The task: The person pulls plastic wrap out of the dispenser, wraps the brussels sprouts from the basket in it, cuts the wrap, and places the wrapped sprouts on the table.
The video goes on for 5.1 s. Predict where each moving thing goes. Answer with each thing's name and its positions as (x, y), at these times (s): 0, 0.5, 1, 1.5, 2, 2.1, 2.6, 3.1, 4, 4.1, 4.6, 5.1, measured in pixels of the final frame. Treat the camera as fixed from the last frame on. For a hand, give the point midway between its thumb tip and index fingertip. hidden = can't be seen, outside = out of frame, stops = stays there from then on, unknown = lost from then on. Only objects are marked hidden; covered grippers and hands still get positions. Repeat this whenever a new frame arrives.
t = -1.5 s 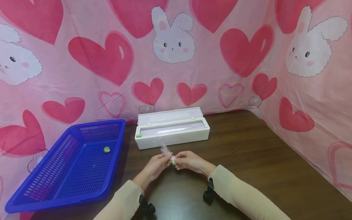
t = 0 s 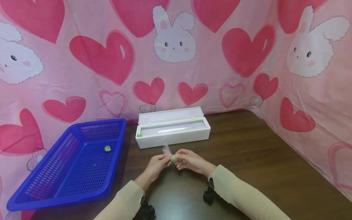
brussels sprout in plastic wrap: (174, 159) (175, 158) (176, 156) (176, 156) (176, 155) (174, 155) (175, 155) (176, 154) stops

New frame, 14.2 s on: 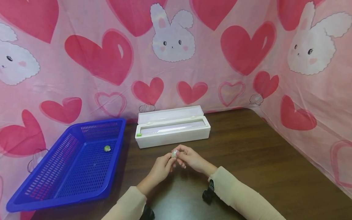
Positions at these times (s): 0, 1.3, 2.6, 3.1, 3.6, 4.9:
brussels sprout in plastic wrap: (174, 155) (177, 153) (182, 147) (186, 146) (191, 142) (208, 138)
left hand: (176, 161) (177, 163) (172, 149) (166, 141) (157, 132) (147, 130)
right hand: (173, 155) (178, 152) (182, 148) (185, 147) (191, 143) (208, 138)

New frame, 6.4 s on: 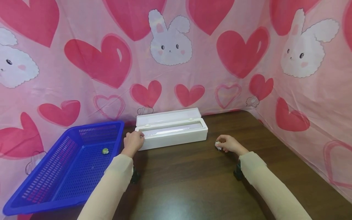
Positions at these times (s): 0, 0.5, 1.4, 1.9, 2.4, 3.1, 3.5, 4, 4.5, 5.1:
left hand: (141, 137) (142, 138) (141, 137) (140, 134) (139, 135) (141, 135) (141, 136) (140, 131) (139, 127) (136, 124)
right hand: (217, 144) (217, 147) (218, 147) (220, 136) (210, 126) (197, 127) (198, 126) (198, 124) (201, 121) (202, 118)

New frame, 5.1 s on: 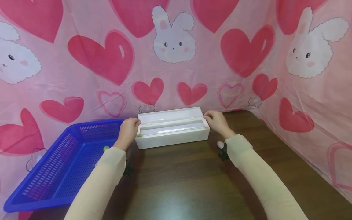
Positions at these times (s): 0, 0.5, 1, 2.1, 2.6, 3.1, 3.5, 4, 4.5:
clear plastic wrap sheet: (172, 124) (172, 123) (172, 122) (172, 121) (172, 125) (173, 131) (177, 142) (179, 153) (177, 159)
left hand: (138, 123) (136, 120) (135, 117) (131, 114) (130, 122) (136, 136) (140, 150) (151, 171) (146, 184)
right hand: (205, 117) (206, 114) (207, 111) (213, 109) (216, 115) (219, 124) (222, 138) (222, 151) (219, 164)

